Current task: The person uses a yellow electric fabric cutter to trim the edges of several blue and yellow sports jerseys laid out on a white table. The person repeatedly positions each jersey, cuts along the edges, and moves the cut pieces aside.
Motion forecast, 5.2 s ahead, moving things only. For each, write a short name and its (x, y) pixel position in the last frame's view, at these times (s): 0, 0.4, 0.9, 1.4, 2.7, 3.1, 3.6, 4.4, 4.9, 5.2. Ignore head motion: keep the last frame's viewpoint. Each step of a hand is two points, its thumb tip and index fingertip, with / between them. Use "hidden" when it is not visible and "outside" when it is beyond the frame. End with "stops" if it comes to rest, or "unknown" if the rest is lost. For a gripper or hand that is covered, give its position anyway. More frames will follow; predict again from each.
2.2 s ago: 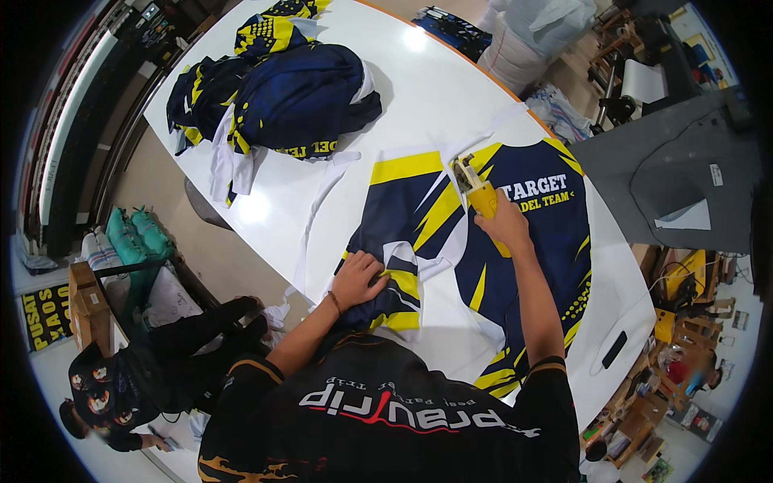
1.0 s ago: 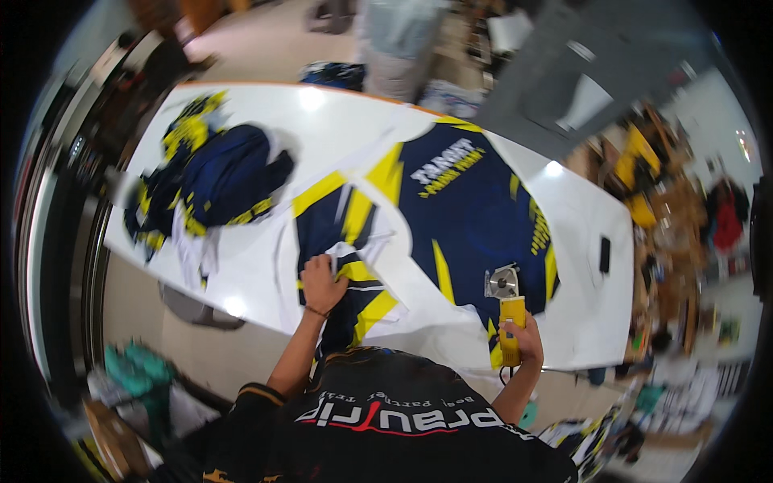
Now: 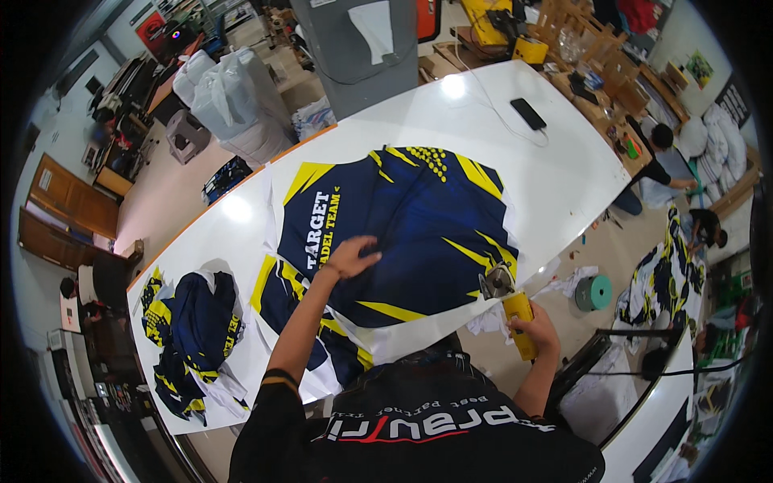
yellow electric fabric cutter: (516, 310) (510, 315) (481, 279) (500, 294) (498, 301) (493, 292) (479, 270) (441, 211) (413, 175) (399, 158)
navy and yellow jersey panel with TARGET lettering: (396, 235) (398, 234) (343, 235) (343, 229) (340, 248) stops
left hand: (381, 260)/(373, 244) (357, 208)/(336, 190) (277, 261)/(248, 262) (399, 310)/(387, 279) (409, 288)/(387, 259) (410, 289)/(388, 260) (411, 290)/(389, 261) (415, 291)/(393, 264) stops
right hand: (509, 325)/(513, 309) (503, 330)/(509, 312) (476, 297)/(482, 286) (494, 310)/(499, 296) (494, 319)/(511, 299) (490, 310)/(507, 291) (478, 289)/(493, 271) (441, 229)/(455, 210) (412, 191)/(425, 174) (398, 172)/(411, 156)

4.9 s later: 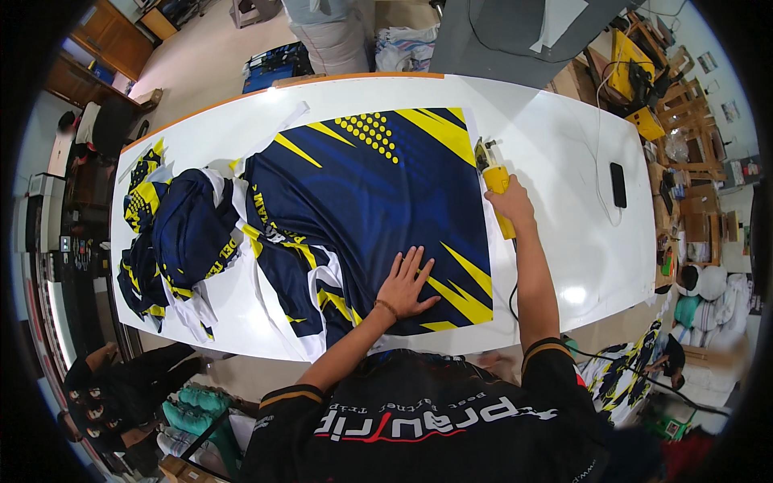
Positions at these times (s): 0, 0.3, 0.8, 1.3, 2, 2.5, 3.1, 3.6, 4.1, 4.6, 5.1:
yellow electric fabric cutter: (496, 179) (489, 148) (485, 113) (546, 214) (557, 239) (555, 235) (549, 230) (568, 239) (569, 219) (574, 225) (574, 225)
navy and yellow jersey panel with TARGET lettering: (380, 217) (380, 217) (380, 217) (365, 187) (242, 151) (109, 145) (81, 187) (154, 186) (142, 194) stops
white fabric sheet with navy and yellow sleeve prints: (302, 287) (302, 287) (302, 287) (302, 287) (302, 287) (302, 287) (302, 287) (302, 287) (302, 287) (321, 278) (325, 284)
long white fabric strip: hidden hidden (488, 200) (488, 200) (488, 200) (488, 200) (488, 200) (488, 200) (488, 200) (490, 193) (492, 365)
left hand: (438, 297)/(431, 259) (439, 300)/(431, 262) (437, 296)/(428, 259) (375, 203)/(362, 195) (156, 102)/(158, 99) unknown
right hand: (488, 196)/(507, 184) (483, 166)/(502, 155) (481, 130)/(488, 124) (543, 213)/(543, 216) (556, 221)/(549, 227) (554, 215)/(548, 222) (551, 217)/(545, 223) (559, 224)/(554, 230) (571, 220)/(573, 226) (482, 223)/(492, 209) (489, 348)/(496, 346)

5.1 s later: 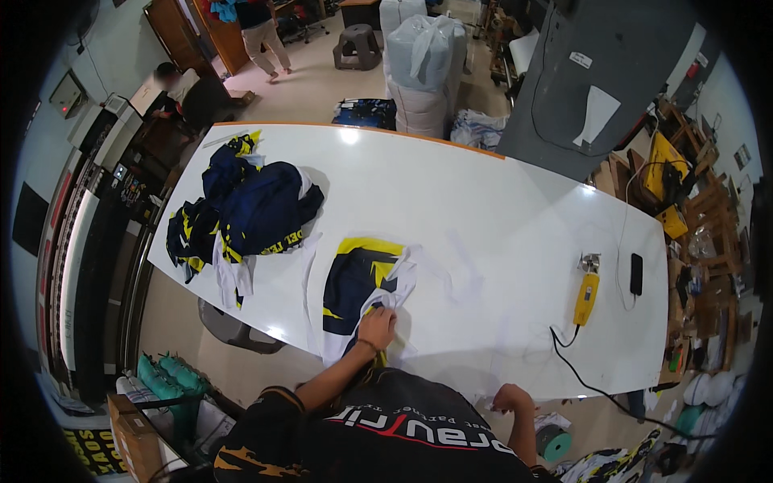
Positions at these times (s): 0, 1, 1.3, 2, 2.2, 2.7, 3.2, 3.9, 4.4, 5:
yellow electric fabric cutter: (587, 292) (587, 292) (587, 292) (587, 292) (587, 292) (587, 292) (589, 285) (587, 287) (582, 288) (538, 288)
white fabric sheet with navy and yellow sleeve prints: (365, 296) (351, 309) (357, 321) (392, 193) (396, 150) (447, 214) (464, 237) (465, 240) (459, 228) (456, 240)
left hand: (396, 323)/(393, 314) (273, 364)/(272, 360) (236, 312)/(222, 265) (223, 173)/(225, 161) (211, 219)/(212, 197) (419, 332)/(437, 316) (421, 327)/(421, 295) (474, 203)/(472, 182) (446, 321)/(442, 285) (409, 303)/(387, 271)
right hand: (489, 405)/(495, 405) (399, 290)/(392, 278) (491, 289)/(482, 271) (575, 124)/(562, 117) (592, 102)/(581, 91) (584, 221)/(596, 214) (582, 285)/(597, 293) (577, 292)/(591, 298) (572, 293)/(580, 304) (530, 289)/(535, 289)

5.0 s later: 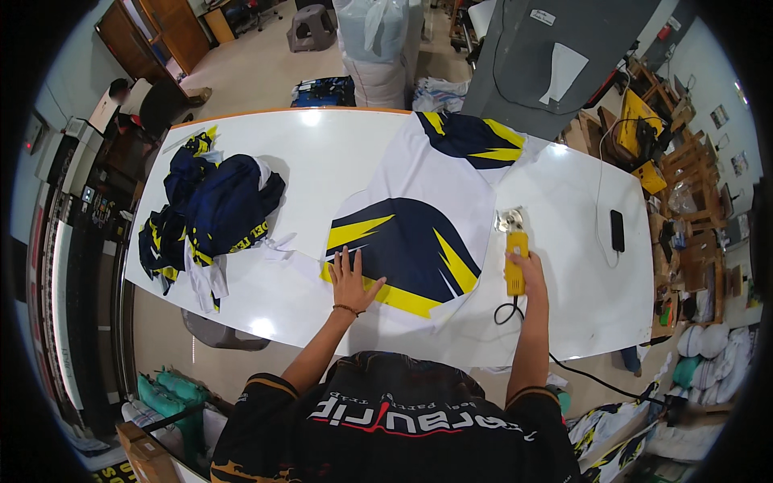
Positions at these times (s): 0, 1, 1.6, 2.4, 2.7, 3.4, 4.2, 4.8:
yellow electric fabric cutter: (516, 254) (499, 343) (495, 328) (491, 318) (485, 308) (475, 268) (453, 222) (413, 199)
white fabric sheet with navy and yellow sleeve prints: (425, 211) (431, 230) (421, 229) stops
left hand: (385, 282)/(359, 252) (427, 366)/(437, 356) (368, 303)/(361, 284) unknown
right hand: (508, 254)/(514, 253) (491, 362)/(513, 349) (493, 348)/(511, 325) (491, 337)/(507, 312) (487, 328)/(503, 305) (483, 291)/(495, 265) (476, 247)/(473, 216) (449, 218)/(435, 192)

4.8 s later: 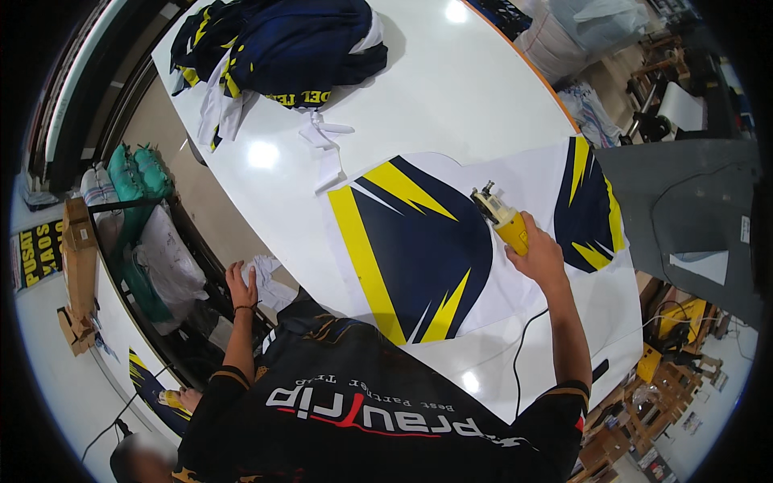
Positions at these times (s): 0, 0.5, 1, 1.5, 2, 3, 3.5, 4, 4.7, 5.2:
yellow electric fabric cutter: (508, 226) (487, 197) (446, 166) (554, 194) (538, 400) (432, 333) (447, 317) (457, 303) (469, 258) (484, 224)
navy sleeve panel with yellow cuff: hidden hidden hidden (405, 252) (468, 288) (366, 225) (355, 228) stops
left hand: (251, 269)/(241, 261) (257, 282)/(247, 275) (257, 282)/(247, 276) (371, 246)/(363, 222) (460, 316)/(501, 296) (343, 234)/(331, 183) (320, 230)/(302, 190) (317, 232)/(301, 195) stops
right hand: (511, 249)/(523, 214) (496, 221)/(500, 183) (456, 188)/(463, 153) (539, 206)/(556, 194) (535, 394)/(541, 394) (412, 347)/(435, 349) (430, 332)/(454, 332) (439, 320)/(464, 318) (453, 277)/(480, 271) (466, 242)/(497, 234)

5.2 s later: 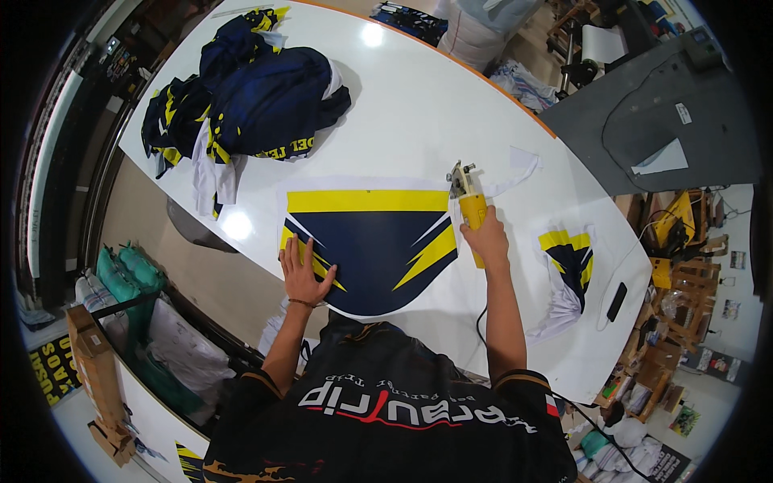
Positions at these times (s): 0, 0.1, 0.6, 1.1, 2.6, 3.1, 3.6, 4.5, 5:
yellow electric fabric cutter: (472, 208) (476, 199) (524, 306) (481, 370) (460, 334) (464, 319) (471, 279) (473, 183) (469, 201)
navy sleeve panel with yellow cuff: (370, 246) (370, 246) (375, 240) (437, 234) (399, 223) (399, 223) (399, 223) (399, 223) (348, 217)
left hand: (333, 267)/(310, 238) (332, 265)/(309, 236) (428, 224)/(393, 180) (436, 262)/(440, 215) (361, 258)/(343, 219) (363, 258)/(344, 221) (364, 261)/(344, 224) (367, 266)/(346, 228) (305, 225)/(304, 185)
right hand: (463, 227)/(486, 212) (467, 218)/(489, 205) (512, 312)/(521, 309) (467, 380)/(479, 376) (448, 350)/(472, 336) (452, 336)/(475, 321) (460, 299)/(482, 285) (463, 200)/(485, 186) (455, 207)/(465, 202)

